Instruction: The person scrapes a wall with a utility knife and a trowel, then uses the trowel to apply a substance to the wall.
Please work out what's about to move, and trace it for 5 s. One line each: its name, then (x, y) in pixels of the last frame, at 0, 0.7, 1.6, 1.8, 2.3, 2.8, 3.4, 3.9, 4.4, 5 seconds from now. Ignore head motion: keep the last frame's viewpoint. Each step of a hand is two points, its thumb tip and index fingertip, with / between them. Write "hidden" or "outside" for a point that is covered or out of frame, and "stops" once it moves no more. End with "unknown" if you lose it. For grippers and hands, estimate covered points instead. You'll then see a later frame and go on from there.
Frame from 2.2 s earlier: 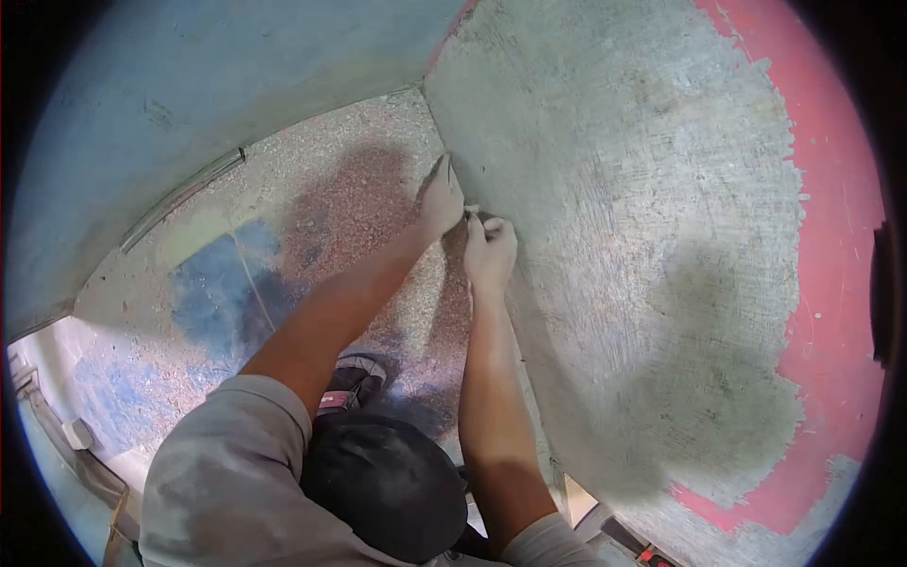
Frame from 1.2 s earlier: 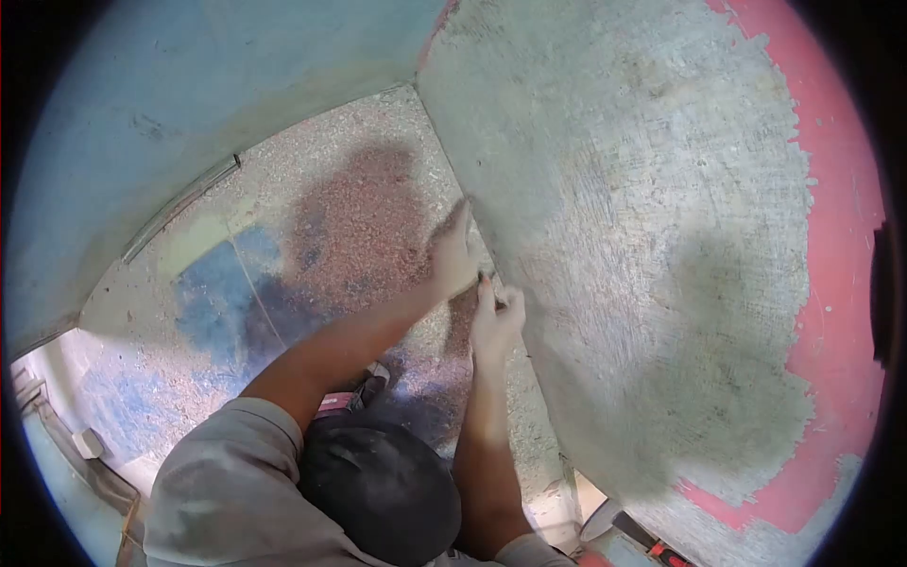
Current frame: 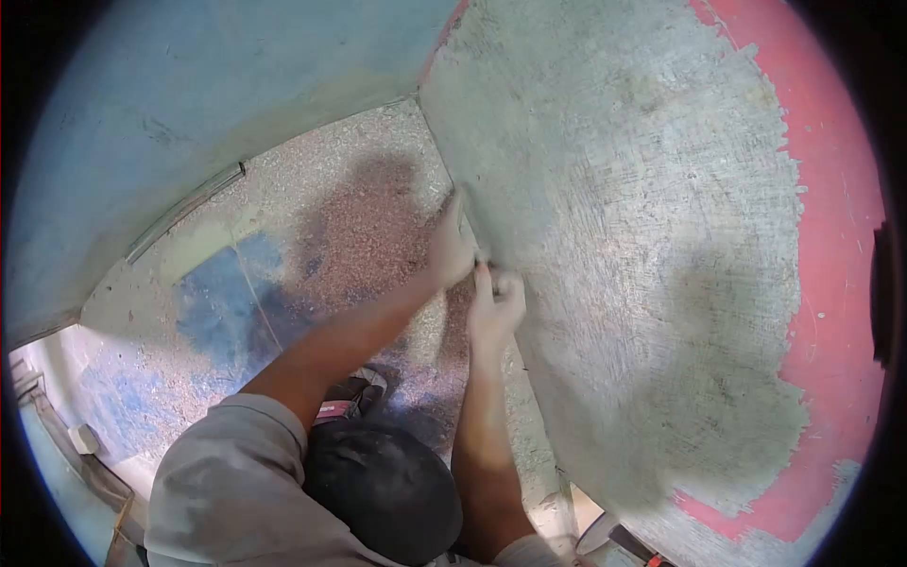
pointed trowel with orange and black handle: (478, 252) (469, 247) (453, 198) (433, 145) (449, 192) (451, 180) (457, 183) (458, 188) (485, 211) (478, 201)
left hand: (463, 221)/(457, 181) (455, 202)/(454, 163) (440, 168)/(440, 135) (421, 118)/(420, 92) (433, 157)/(434, 122) (435, 154)/(432, 122) (442, 153)/(439, 114) (443, 161)/(439, 124) (463, 182)/(461, 136) (464, 164)/(465, 118)
right hand: (484, 267)/(493, 288) (471, 248)/(475, 275) (460, 203)/(465, 229) (442, 152)/(451, 175) (455, 201)/(460, 228) (460, 187)/(466, 213) (465, 189)/(472, 220) (468, 197)/(472, 225) (484, 229)/(502, 209) (478, 218)/(480, 207)

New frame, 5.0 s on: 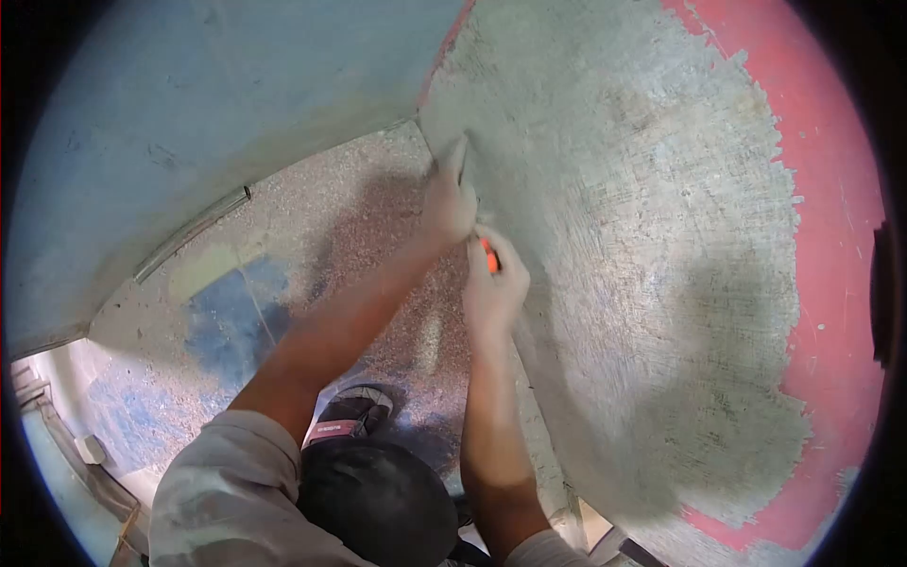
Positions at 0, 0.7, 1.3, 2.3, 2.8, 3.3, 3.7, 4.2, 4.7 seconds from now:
pointed trowel with orange and black handle: (478, 224) (467, 180) (495, 212) (470, 152) (478, 155) (462, 130) (481, 138) (468, 128) (484, 329)
left hand: (463, 187)/(463, 142) (456, 152)/(452, 110) (472, 172)/(459, 128) (454, 124)/(439, 86) (462, 126)/(446, 85) (446, 109)/(430, 67) (458, 117)/(443, 73) (451, 104)/(434, 67) (466, 166)/(450, 130)
right hand: (477, 242)/(479, 231) (475, 202)/(481, 191) (497, 225)/(503, 212) (479, 174)/(484, 158) (489, 174)/(489, 159) (477, 141)/(485, 123) (487, 146)/(494, 129) (484, 148)/(493, 134) (493, 377)/(504, 357)

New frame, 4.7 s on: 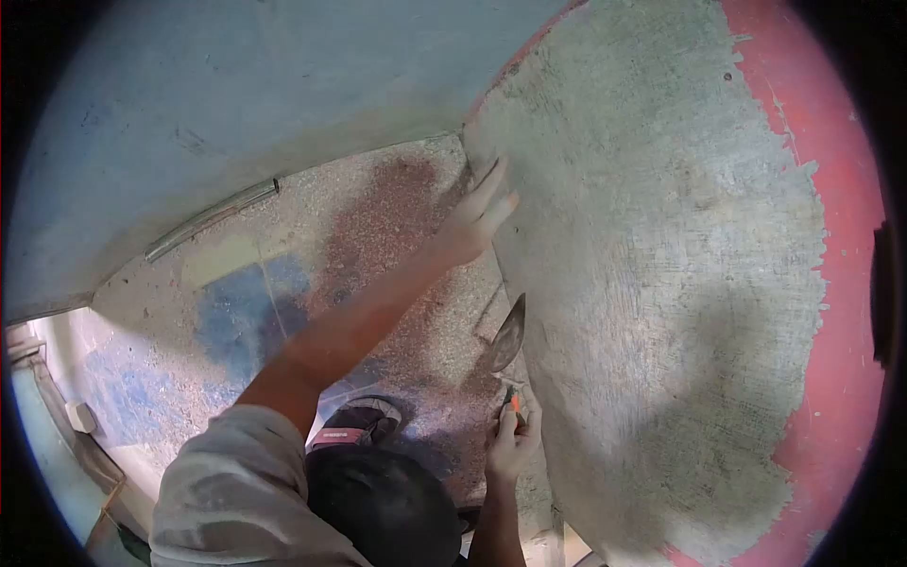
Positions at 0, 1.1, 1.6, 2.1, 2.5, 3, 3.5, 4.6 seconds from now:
pointed trowel with orange and black handle: (506, 360) (492, 169) (497, 190) (488, 186) (490, 251) (483, 358) (491, 368) (568, 302)
left hand: (516, 201)/(502, 158) (483, 152)/(475, 117) (479, 160)/(473, 119) (474, 159)/(469, 125) (487, 228)/(490, 186) (590, 211)/(614, 161) (556, 129)/(524, 87) (554, 284)/(579, 209)
right hand: (509, 408)/(521, 389) (505, 193)/(508, 176) (504, 199)/(508, 179) (497, 193)/(501, 178) (492, 275)/(512, 254) (471, 407)/(476, 387) (485, 412)/(484, 404) (557, 344)/(576, 313)

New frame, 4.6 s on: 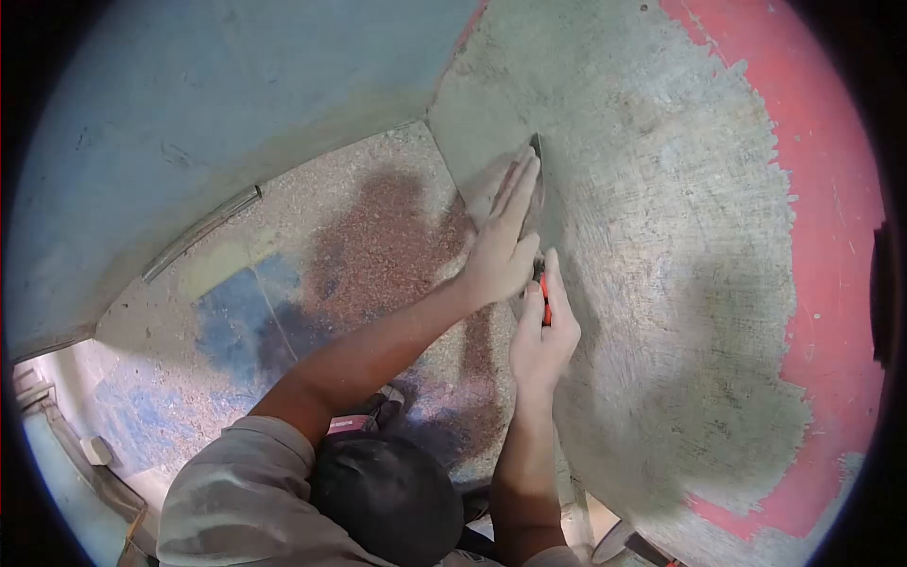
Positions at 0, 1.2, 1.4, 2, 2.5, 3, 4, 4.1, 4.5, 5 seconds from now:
pointed trowel with orange and black handle: (539, 248) (525, 167) (539, 220) (512, 188) (512, 196) (501, 152) (490, 147) (498, 165) (507, 227) (516, 258)
left hand: (522, 233)/(533, 158) (506, 147)/(503, 80) (518, 189)/(522, 117) (495, 167)/(493, 108) (497, 173)/(490, 114) (483, 130)/(476, 81) (472, 128)/(462, 79) (481, 138)/(471, 88) (491, 205)/(494, 147) (500, 236)/(502, 174)
right hand: (535, 290)/(550, 259) (533, 212)/(546, 183) (541, 253)/(559, 221) (521, 220)/(536, 189) (518, 223)/(535, 197) (508, 173)/(521, 151) (504, 169)/(514, 150) (508, 179)/(517, 162) (513, 251)/(517, 238) (523, 275)/(515, 286)

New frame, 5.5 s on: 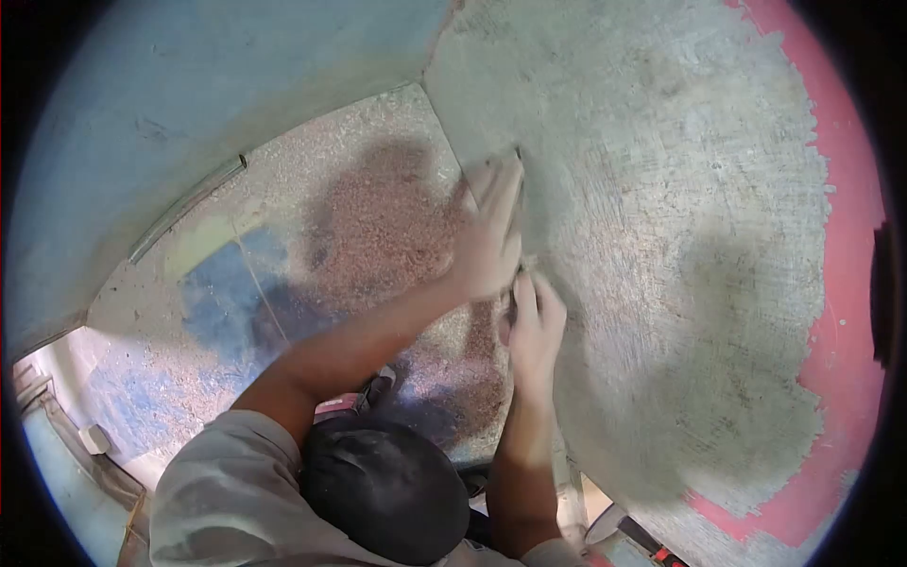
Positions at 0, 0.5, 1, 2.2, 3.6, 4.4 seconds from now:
pointed trowel with orange and black handle: (520, 257) (510, 241) (532, 271) (527, 259) (530, 242) (550, 265)
left hand: (503, 230)/(516, 164) (494, 213)/(502, 149) (515, 238)/(527, 168) (512, 235)/(529, 161) (512, 223)/(528, 146) (537, 244)/(553, 162)
right hand: (525, 272)/(511, 291) (514, 252)/(500, 265) (535, 291)/(520, 296) (533, 279)/(517, 283) (536, 271)/(522, 272) (559, 299)/(541, 296)

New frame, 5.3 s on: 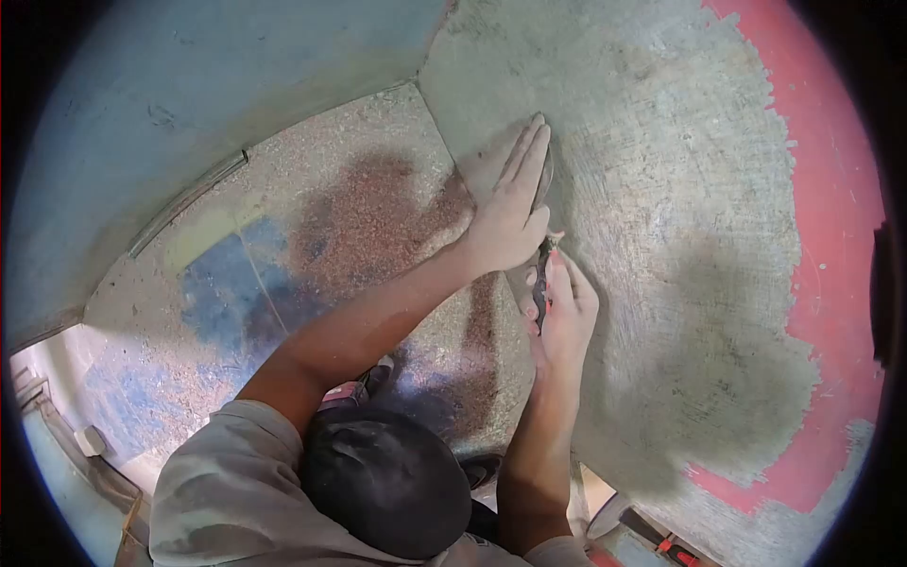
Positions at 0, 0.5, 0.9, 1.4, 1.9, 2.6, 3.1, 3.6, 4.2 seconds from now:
pointed trowel with orange and black handle: (546, 231) (511, 179) (504, 177) (517, 253) (521, 296) (509, 254) (497, 223) (500, 237) (501, 230)
left hand: (530, 206)/(541, 125) (498, 158)/(492, 92) (488, 159)/(490, 94) (509, 234)/(534, 167) (533, 303)/(534, 233) (495, 241)/(498, 187) (488, 220)/(485, 167) (488, 222)/(483, 169) (492, 226)/(488, 169)
right hand: (558, 256)/(539, 255) (529, 195)/(512, 202) (519, 197)/(503, 199) (505, 277)/(502, 275) (513, 332)/(533, 306) (515, 262)/(521, 239) (508, 238)/(502, 224) (505, 242)/(500, 229) (508, 248)/(505, 234)

